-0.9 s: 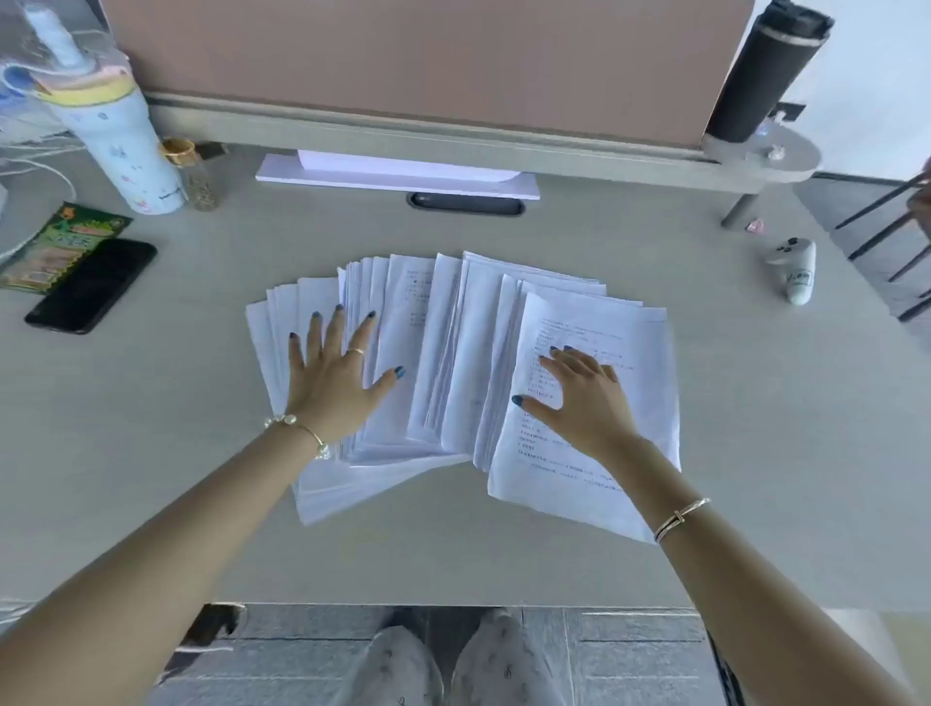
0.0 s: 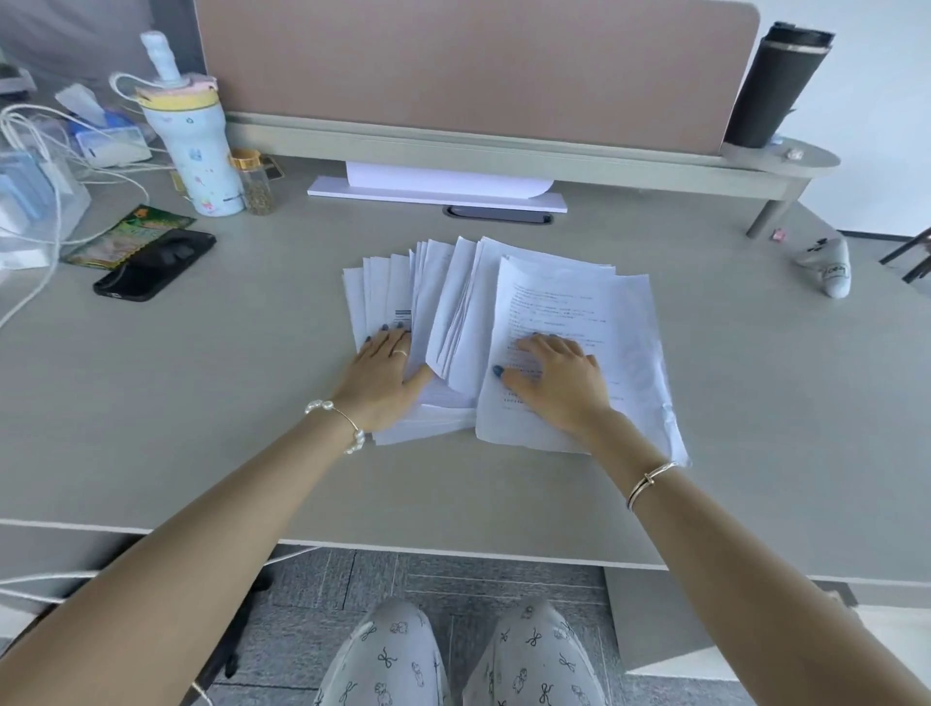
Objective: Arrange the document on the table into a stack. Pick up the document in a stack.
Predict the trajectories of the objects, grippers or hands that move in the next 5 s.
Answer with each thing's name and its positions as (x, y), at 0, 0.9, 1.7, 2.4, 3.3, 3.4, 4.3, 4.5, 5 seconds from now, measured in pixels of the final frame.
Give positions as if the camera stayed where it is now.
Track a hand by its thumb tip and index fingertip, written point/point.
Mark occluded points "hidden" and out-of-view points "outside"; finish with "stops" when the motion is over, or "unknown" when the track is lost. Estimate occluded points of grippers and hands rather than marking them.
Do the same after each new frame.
stack of white printed papers: (509, 349) (520, 343) (517, 290) (537, 231) (545, 214) (547, 239) (558, 238) (552, 245) (575, 243)
left hand: (427, 364)/(411, 334) (470, 286)/(461, 291) (461, 305)/(437, 267) (480, 297)/(454, 258) (493, 274)/(452, 236) (494, 308)/(469, 278) (505, 353)/(488, 332) (493, 345)/(481, 327) (513, 282)/(504, 268)
right hand: (502, 366)/(520, 338) (540, 344)/(573, 318) (556, 309)/(589, 308) (572, 292)/(600, 264) (575, 280)/(595, 257) (566, 307)/(583, 298) (570, 351)/(582, 347) (563, 363)/(571, 357) (627, 308)/(627, 291)

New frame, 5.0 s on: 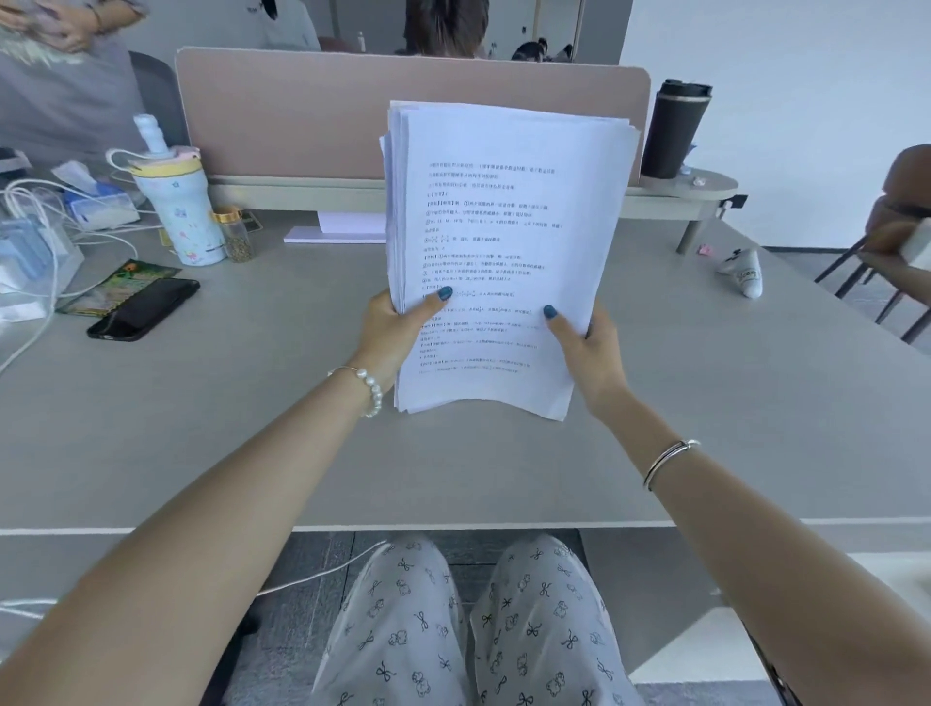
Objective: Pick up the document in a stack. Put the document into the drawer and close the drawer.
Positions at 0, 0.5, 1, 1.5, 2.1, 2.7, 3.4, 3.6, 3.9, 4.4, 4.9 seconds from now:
stack of white printed papers: (499, 259) (662, 299) outside outside outside outside stops
light grey cabinet drawer: (880, 611) (880, 611) (880, 611) (880, 611) (880, 611) (880, 611) outside outside outside outside outside
left hand: (451, 294)/(445, 283) (592, 319)/(585, 307) outside/(918, 455) outside outside outside outside outside outside outside outside
right hand: (549, 309)/(551, 296) (719, 347)/(735, 330) outside outside outside outside outside outside outside outside (930, 653)/outside

